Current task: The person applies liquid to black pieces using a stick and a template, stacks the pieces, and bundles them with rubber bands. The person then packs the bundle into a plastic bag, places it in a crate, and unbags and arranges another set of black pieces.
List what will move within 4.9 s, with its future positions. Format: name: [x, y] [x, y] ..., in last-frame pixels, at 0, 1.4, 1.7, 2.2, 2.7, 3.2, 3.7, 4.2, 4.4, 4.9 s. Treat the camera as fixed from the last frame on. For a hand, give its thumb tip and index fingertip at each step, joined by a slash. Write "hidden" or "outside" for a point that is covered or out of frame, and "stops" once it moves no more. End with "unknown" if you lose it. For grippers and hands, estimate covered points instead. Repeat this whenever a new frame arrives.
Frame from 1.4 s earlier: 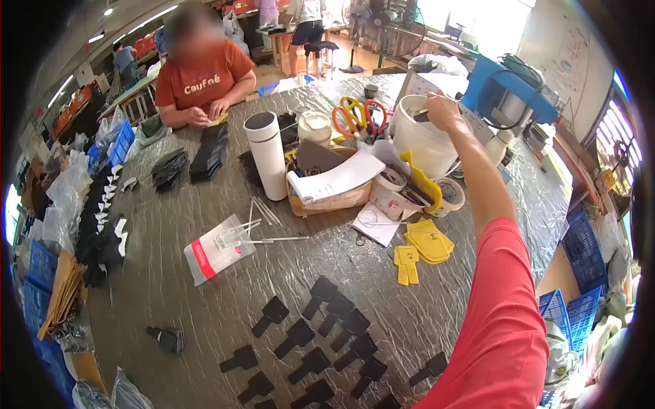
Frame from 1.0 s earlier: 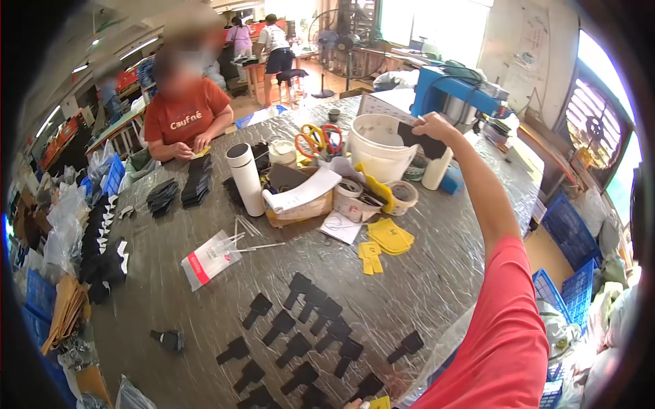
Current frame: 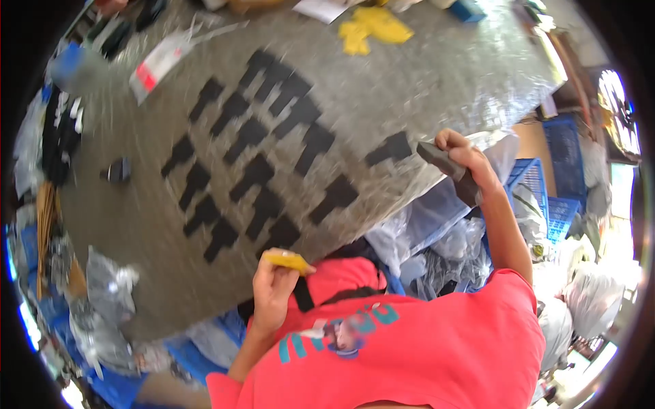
dark gray rubber block: [450, 171] [350, 181] [362, 207] [340, 206] [339, 206] [364, 200] [331, 28] [361, 43] stops
yellow template marked 28: [289, 262] [355, 235] [356, 234] [353, 234] [354, 235] [355, 234] [308, 247] [353, 230] [347, 216] [338, 195]
thin white marking stick: hidden [367, 199] [373, 218] [372, 215] [371, 212] [369, 209] [382, 215] [395, 222] [392, 207] [380, 201]
left hand: [298, 270]/[294, 259] [337, 239]/[337, 229] [337, 240]/[336, 228] [337, 240]/[336, 229] [336, 240]/[336, 228] [336, 241]/[338, 227] [297, 258]/[298, 237] [338, 250]/[342, 226] [333, 242]/[337, 221] [326, 216]/[327, 202]
right hand: [449, 156]/[438, 146] [367, 194]/[350, 175] [375, 213]/[358, 195] [353, 212]/[339, 201] [353, 210]/[339, 200] [375, 201]/[362, 190] [341, 65]/[336, 44] [360, 232]/[356, 210] [360, 219]/[358, 193] [358, 206]/[355, 183]

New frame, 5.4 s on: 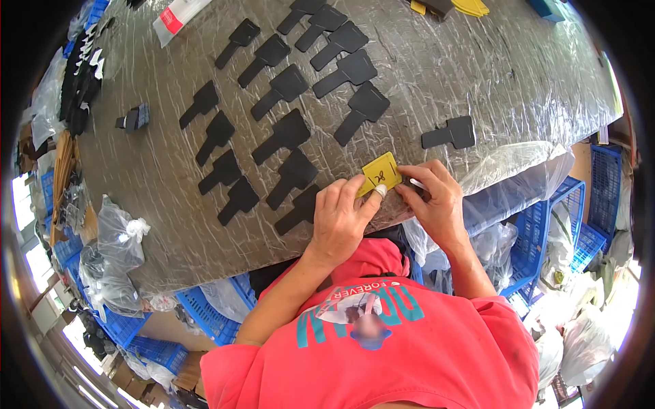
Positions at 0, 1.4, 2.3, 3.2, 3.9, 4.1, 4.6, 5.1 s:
yellow template marked 28: [379, 174] [380, 173] [380, 173] [378, 172] [379, 173] [375, 179] [267, 209] [279, 225]
thin white marking stick: [416, 184] [443, 176] [424, 178] [404, 186] [408, 190] [464, 175] [446, 171] [427, 161]
left hand: [364, 207]/[379, 189] [366, 207]/[383, 191] [367, 208]/[382, 190] [365, 207]/[379, 194] [366, 207]/[379, 194] [350, 208]/[363, 193] [259, 241]/[258, 228] [265, 252]/[267, 244]
right hand: [401, 189]/[403, 169] [436, 167]/[432, 169] [412, 174]/[415, 172] [389, 185]/[391, 182] [398, 185]/[401, 183] [458, 174]/[449, 165] [398, 211]/[425, 176] [391, 183]/[414, 155]

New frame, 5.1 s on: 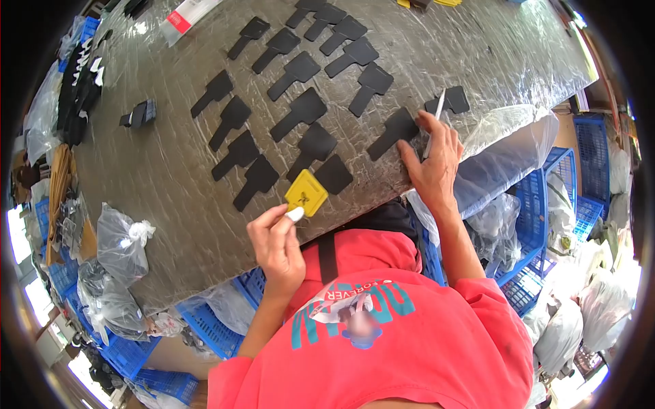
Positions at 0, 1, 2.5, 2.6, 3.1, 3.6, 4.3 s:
yellow template marked 28: [305, 194] [332, 176] stops
thin white marking stick: [435, 119] [367, 159] [369, 167] [369, 168] [361, 182] [351, 184] [364, 145]
left hand: [291, 226]/[294, 215] [320, 209]/[336, 191] [321, 208]/[333, 191] [321, 209]/[334, 190] [323, 210]/[333, 193] stops
right hand: [406, 146]/[424, 114] [354, 190]/[354, 167] [359, 168]/[356, 160] [357, 168]/[355, 162] [347, 181]/[344, 176] [337, 185]/[333, 179] [348, 148]/[345, 147]

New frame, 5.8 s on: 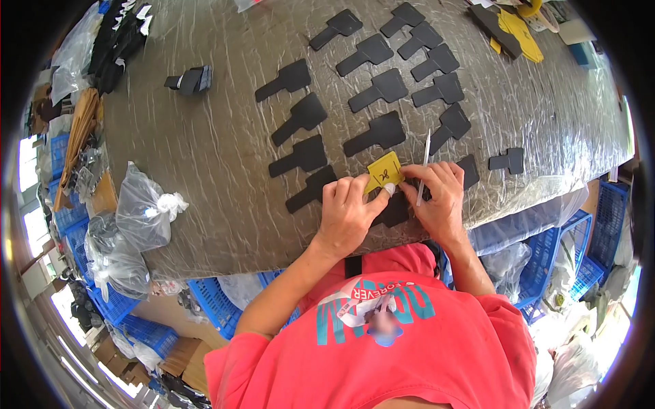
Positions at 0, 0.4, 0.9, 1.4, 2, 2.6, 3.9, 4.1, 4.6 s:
yellow template marked 28: [384, 171] [384, 172] [384, 172] [384, 171] [383, 171] [382, 134] [387, 128] stops
thin white marking stick: [424, 168] [435, 176] [423, 173] [424, 182] [406, 188] [436, 124] [433, 116] [452, 124] [426, 127]
left hand: [370, 202]/[390, 186] [370, 202]/[390, 187] [371, 202]/[389, 187] [371, 203]/[387, 188] [372, 204]/[386, 188] [361, 166]/[377, 148] [371, 156]/[390, 142] stops
right hand: [407, 185]/[408, 170] [428, 172]/[425, 161] [415, 171]/[416, 167] [413, 180]/[414, 177] [398, 185]/[398, 184] [427, 140]/[420, 122] [419, 133]/[417, 113] [434, 121]/[428, 106] [420, 124]/[417, 119]

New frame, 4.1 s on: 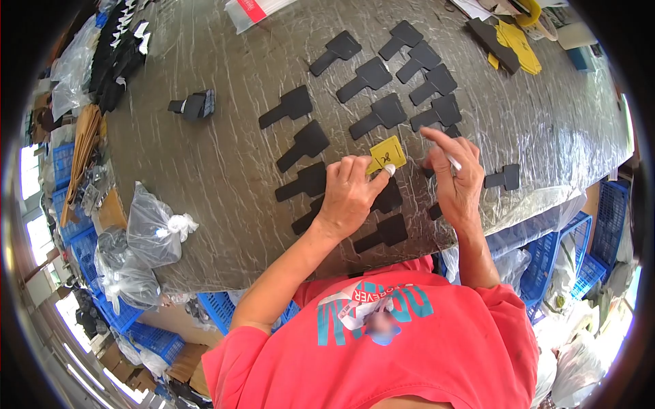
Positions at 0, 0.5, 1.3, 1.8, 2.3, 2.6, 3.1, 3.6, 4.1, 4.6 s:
yellow template marked 28: [386, 155] [385, 155] [384, 152] [383, 152] [309, 184] [322, 213] stops
thin white marking stick: [447, 154] [423, 157] [407, 166] [403, 151] [418, 176] [366, 194] [348, 192] [348, 197] [348, 196] [352, 225]
left hand: [371, 182]/[388, 169] [371, 182]/[388, 169] [374, 184]/[387, 170] [373, 184]/[385, 172] [293, 211]/[299, 200] [304, 234]/[311, 224] [310, 235]/[317, 221] [316, 244]/[322, 231] [319, 242]/[332, 229] [319, 242]/[331, 230]
right hand: [430, 151]/[425, 137] [417, 154]/[415, 149] [396, 165]/[396, 161] [394, 153]/[398, 154] [406, 188]/[397, 178] [360, 230]/[353, 213] [348, 222]/[339, 208] [346, 225]/[340, 215] stops

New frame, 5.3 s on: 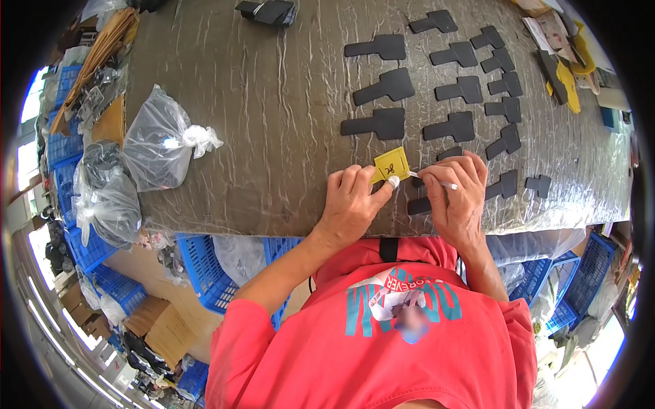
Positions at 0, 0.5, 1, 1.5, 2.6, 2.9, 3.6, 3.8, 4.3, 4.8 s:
yellow template marked 28: [391, 166] [390, 163] [391, 167] [388, 118] [390, 125] [390, 125] [389, 125] [389, 125] [388, 122] [395, 112]
thin white marking stick: [433, 180] [410, 179] [424, 157] [425, 106] [451, 107] [455, 121] [432, 127] [435, 131] [409, 132] [455, 95]
left hand: [375, 193]/[391, 181] [376, 196]/[390, 183] [373, 193]/[389, 183] [359, 137]/[375, 125] [370, 153]/[393, 140] [370, 152]/[392, 141] [370, 152]/[394, 140] [371, 152]/[392, 141] [375, 154]/[391, 141] [368, 134]/[390, 120]
right hand: [425, 179]/[425, 173] [401, 177]/[400, 170] [420, 151]/[416, 150] [416, 139]/[418, 118] [432, 126]/[436, 98] [450, 119]/[449, 106] [428, 126]/[429, 120] [429, 130]/[430, 125] [403, 130]/[404, 124] [452, 100]/[445, 88]

